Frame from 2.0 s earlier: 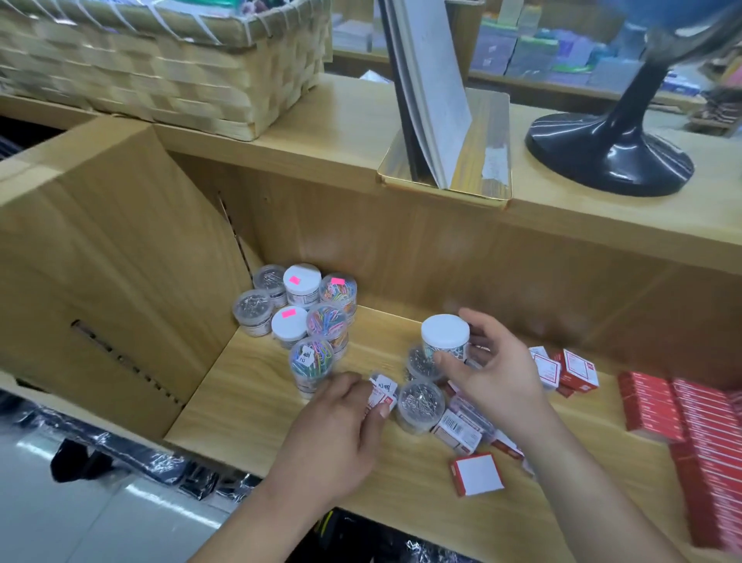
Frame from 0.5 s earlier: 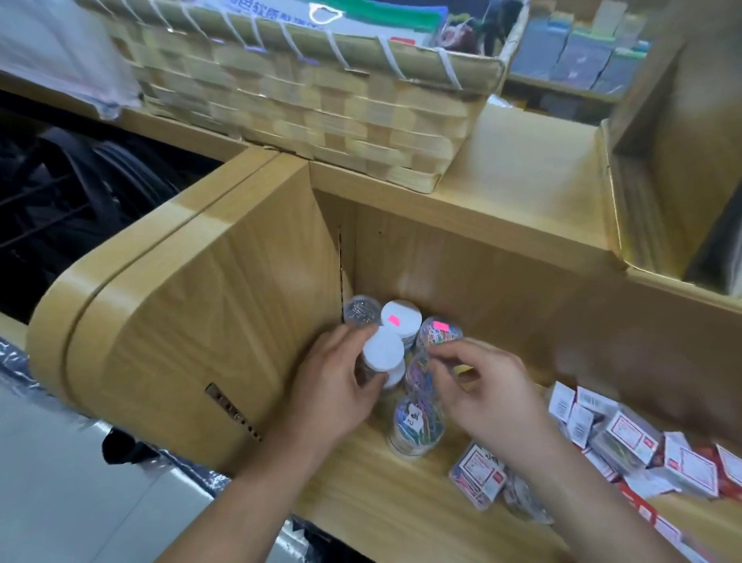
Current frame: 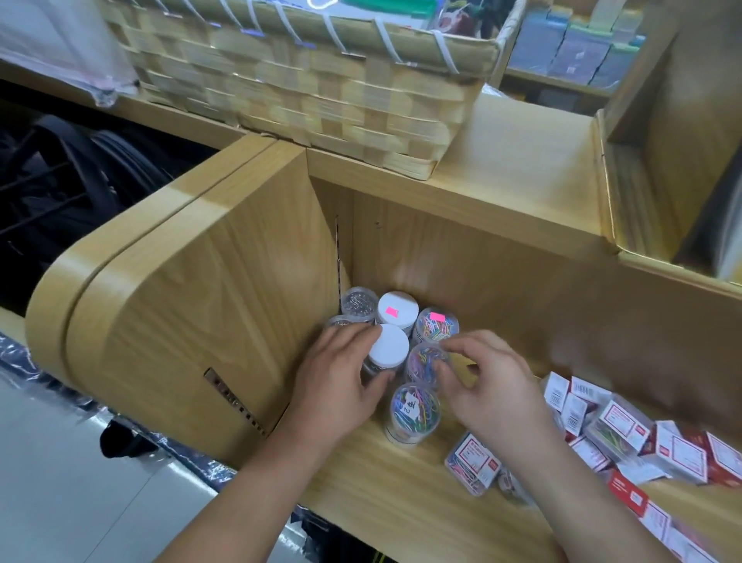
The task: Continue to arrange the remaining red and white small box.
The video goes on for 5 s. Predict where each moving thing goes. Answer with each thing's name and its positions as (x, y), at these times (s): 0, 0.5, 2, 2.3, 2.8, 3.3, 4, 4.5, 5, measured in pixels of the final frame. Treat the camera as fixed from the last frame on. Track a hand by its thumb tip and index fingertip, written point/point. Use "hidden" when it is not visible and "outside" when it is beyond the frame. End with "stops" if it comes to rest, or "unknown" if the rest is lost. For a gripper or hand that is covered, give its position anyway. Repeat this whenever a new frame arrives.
round clear jar of silver clips: (514, 488) (514, 488) (497, 410) (485, 401) (465, 393) stops
round clear jar of silver clips: hidden hidden (506, 367) (494, 361) (474, 353) stops
small clear box of colored clips: (473, 463) (473, 463) (476, 466) (472, 461) (465, 467) (523, 438) (505, 399) (567, 478) (539, 453)
left hand: (388, 372)/(377, 330) (400, 384)/(404, 361) (481, 476)/(482, 454) (477, 490)/(485, 467) (481, 520)/(463, 506) (502, 496)/(507, 458) (492, 489)/(488, 452) (546, 483)/(552, 457) (529, 452)/(524, 442)
right hand: (437, 364)/(435, 348) (483, 378)/(478, 372) (498, 409)/(502, 369) (481, 417)/(486, 373) (485, 415)/(488, 385) (543, 465)/(539, 448) (496, 427)/(507, 387) (582, 481)/(577, 469) (608, 443)/(619, 407)

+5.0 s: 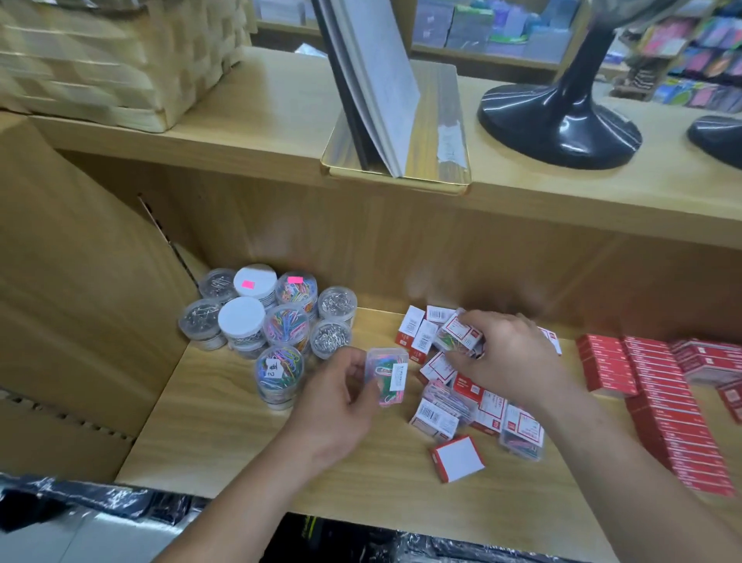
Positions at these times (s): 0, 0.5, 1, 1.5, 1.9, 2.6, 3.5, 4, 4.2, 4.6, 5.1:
small clear box of colored clips: (386, 375) (375, 389) (367, 409) (361, 412) (372, 391) (366, 335) stops
small clear box of colored clips: (459, 335) (429, 342) (405, 369) (367, 392) (375, 372) (370, 317) stops
small clear box of colored clips: (450, 402) (450, 402) (450, 402) (450, 402) (450, 402) (450, 402) (450, 402) (451, 403) (457, 405) (430, 388) (378, 390)
small clear box of colored clips: (523, 432) (523, 432) (523, 432) (523, 432) (523, 432) (523, 432) (523, 437) (524, 440) (507, 438) hidden hidden
left hand: (380, 377)/(375, 369) (352, 403)/(363, 383) (367, 436)/(353, 401) (353, 427)/(356, 374) (362, 403)/(366, 358) (347, 406)/(343, 376) (392, 422)/(391, 393) (431, 421)/(431, 385) (436, 418)/(443, 380) (410, 407)/(414, 386) (372, 418)/(351, 361)
right hand: (449, 352)/(459, 321) (422, 371)/(431, 316) (402, 397)/(411, 332) (364, 419)/(360, 353) (375, 423)/(388, 380) (365, 334)/(373, 308) (460, 396)/(473, 387) (491, 435)/(501, 425) (470, 431)/(473, 399) (451, 382)/(450, 371) (407, 395)/(397, 357)

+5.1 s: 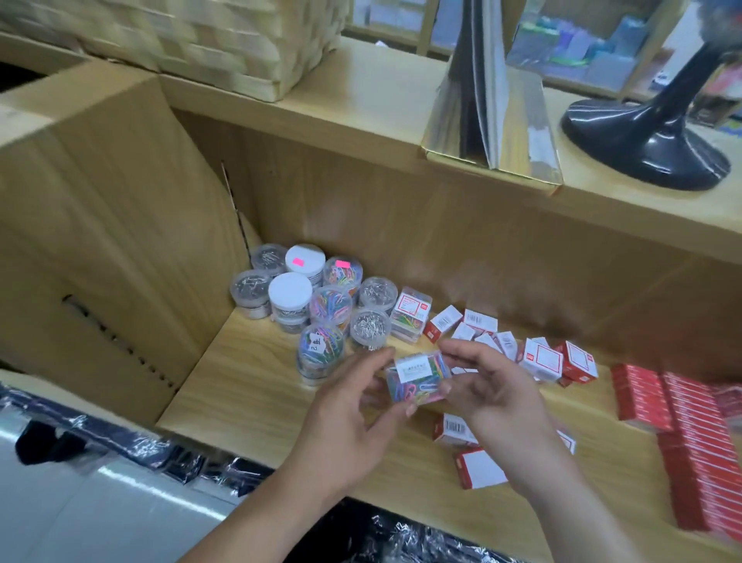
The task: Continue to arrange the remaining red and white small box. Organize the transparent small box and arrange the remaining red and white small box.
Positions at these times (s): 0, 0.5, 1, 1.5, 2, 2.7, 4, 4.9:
small clear box of colored clips: (417, 378) (397, 383) (398, 374) (398, 362) stops
small red and white box: (480, 469) (480, 469) (480, 469) (480, 469) (480, 469) (434, 431) (417, 437) (425, 424)
small red and white box: (456, 430) (456, 430) (456, 430) (456, 430) (456, 428) (474, 443) (473, 443) (476, 452)
small red and white box: (443, 323) (443, 323) (443, 323) (443, 323) (443, 323) (443, 323) (443, 323) (446, 341)
small red and white box: (458, 340) (458, 340) (458, 340) (458, 340) (458, 340) (458, 340) (458, 340) (468, 364)
left hand: (408, 404)/(394, 347) (396, 417)/(395, 382) (406, 408)/(395, 382) (393, 383)/(389, 368) (456, 443)/(459, 404) (421, 459)/(425, 406) (400, 434)/(397, 415) (404, 416)/(405, 395)
right hand: (444, 388)/(440, 349) (410, 373)/(411, 366) (430, 364)/(424, 358) (454, 385)/(453, 379) (512, 450)/(506, 436) (476, 447)/(472, 447) (474, 455)/(479, 456) (433, 354)/(438, 312)

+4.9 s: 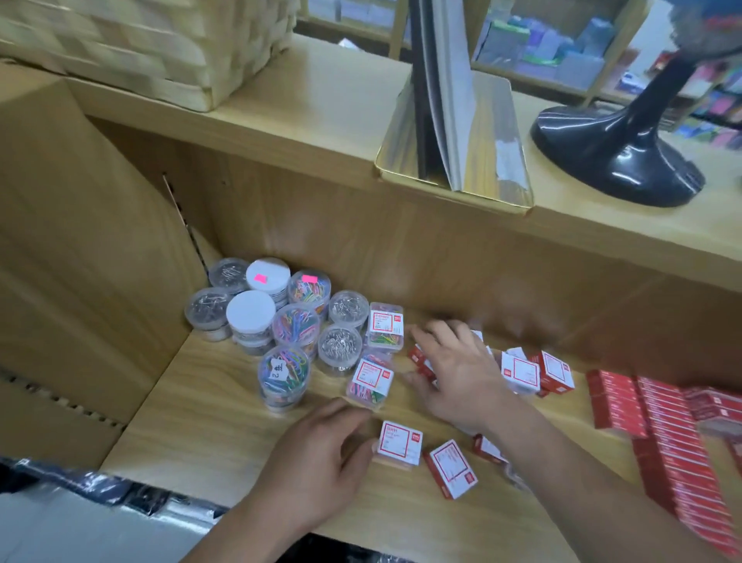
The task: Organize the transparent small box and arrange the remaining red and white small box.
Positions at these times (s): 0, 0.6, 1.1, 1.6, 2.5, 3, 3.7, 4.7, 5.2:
small red and white box: (459, 415) (459, 415) (484, 431) (477, 434) (459, 448) stops
small red and white box: (519, 373) (506, 378) (521, 382) (512, 370) (519, 357) (562, 369) (533, 360) (438, 346) (431, 328)
small red and white box: (554, 373) (527, 365) (557, 373) hidden hidden hidden hidden (562, 408) (562, 408)
small red and white box: (460, 347) (460, 347) hidden hidden hidden (507, 378) (476, 390) (421, 379) (442, 360)
small red and white box: (422, 358) (439, 387) (470, 376) (468, 394) hidden hidden (424, 415) stops
small red and white box: (443, 385) (449, 405) (446, 418) (442, 416) (420, 461) stops
small red and white box: (480, 391) (480, 391) (505, 407) (493, 409) (477, 420) stops
left hand: (378, 445)/(379, 422) (451, 414)/(455, 376) (477, 432)/(485, 367) (483, 420)/(488, 367) (511, 367)/(510, 347) (520, 391)/(500, 377) (474, 391)/(458, 377) (402, 385)/(419, 358) (423, 371)/(438, 347)
right hand: (408, 373)/(413, 327) (521, 371)/(525, 352) (538, 410)/(538, 380) (526, 397)/(530, 365) (531, 375)/(525, 357) (566, 378)/(575, 342) (545, 357)/(541, 340) (437, 349)/(433, 338) (472, 373)/(454, 349)

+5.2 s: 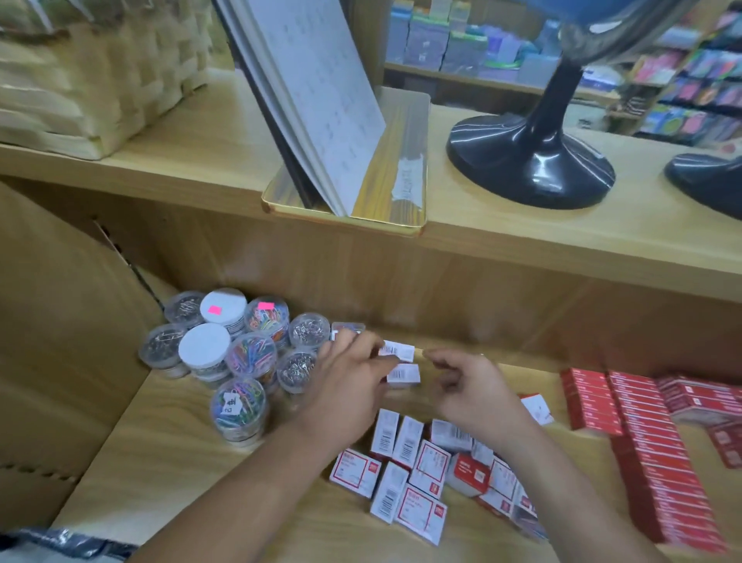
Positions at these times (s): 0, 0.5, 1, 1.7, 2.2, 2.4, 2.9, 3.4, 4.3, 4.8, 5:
small red and white box: (355, 472) (355, 472) (355, 472) (355, 472) (355, 472) (355, 472) (355, 472) (355, 472) (348, 441) (396, 390) (387, 391)
small red and white box: (402, 375) (396, 357) (389, 358) stops
small red and white box: (384, 432) (384, 432) (384, 432) (383, 411) (381, 417) (372, 416) (377, 406) (398, 381) (388, 372) stops
left hand: (387, 388)/(400, 361) (336, 386)/(350, 378) (366, 429)/(381, 412) (394, 436)/(392, 383) (366, 399)/(367, 389) (368, 432)/(360, 385) (362, 428)/(364, 383) (349, 436)/(350, 420) (334, 451)/(330, 419) (352, 431)/(355, 391) (346, 439)/(354, 407)
right hand: (435, 386)/(416, 363) (402, 360)/(408, 363) (393, 366)/(401, 346) (389, 420)/(399, 399) (380, 435)/(372, 411) (392, 433)/(394, 398) (398, 420)/(397, 387) (388, 386)/(390, 364) (379, 412)/(380, 398) (408, 407)/(411, 390) (396, 404)/(400, 389)

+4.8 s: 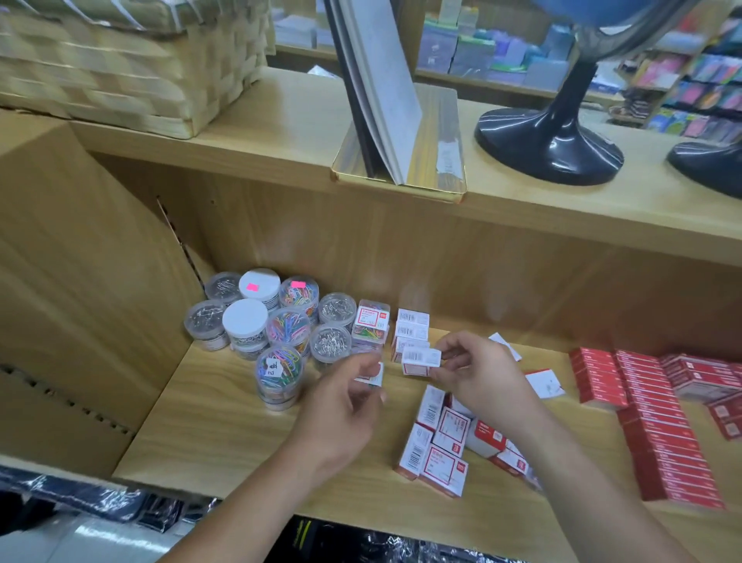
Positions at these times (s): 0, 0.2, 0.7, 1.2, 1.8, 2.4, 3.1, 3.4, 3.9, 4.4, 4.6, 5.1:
small red and white box: (443, 470) (443, 470) (443, 470) (443, 470) (443, 470) (443, 470) (443, 470) (443, 470) (443, 470) (407, 461) (373, 455) (357, 448)
small red and white box: (414, 450) (414, 450) (411, 438) (399, 413) (493, 400) (406, 382) stops
small red and white box: (430, 406) (430, 406) (430, 406) (431, 404) (432, 401) (360, 416) (412, 413) (417, 403) (410, 402) stops
small red and white box: (511, 459) (511, 459) (511, 459) (511, 459) (511, 459) hidden hidden (531, 443) (521, 450) hidden hidden hidden
left hand: (381, 395)/(384, 358) (375, 401)/(384, 372) (429, 449)/(427, 437) (382, 419)/(391, 395) (450, 417)/(441, 404) (356, 433)/(355, 392) (398, 420)/(403, 406) (407, 412)/(406, 398) (423, 448)/(429, 433) (428, 474)/(408, 442) (387, 467)/(371, 425) (354, 448)/(355, 426)
right hand: (431, 374)/(435, 358) (419, 374)/(423, 360) (435, 374)/(439, 364) (413, 409)/(409, 385) (498, 406)/(513, 398) (414, 393)/(416, 373) (435, 397)/(432, 372) (506, 431)/(500, 419) (489, 443)/(497, 422) (463, 446)/(480, 413) (438, 441)/(461, 404) (445, 458)/(455, 451)

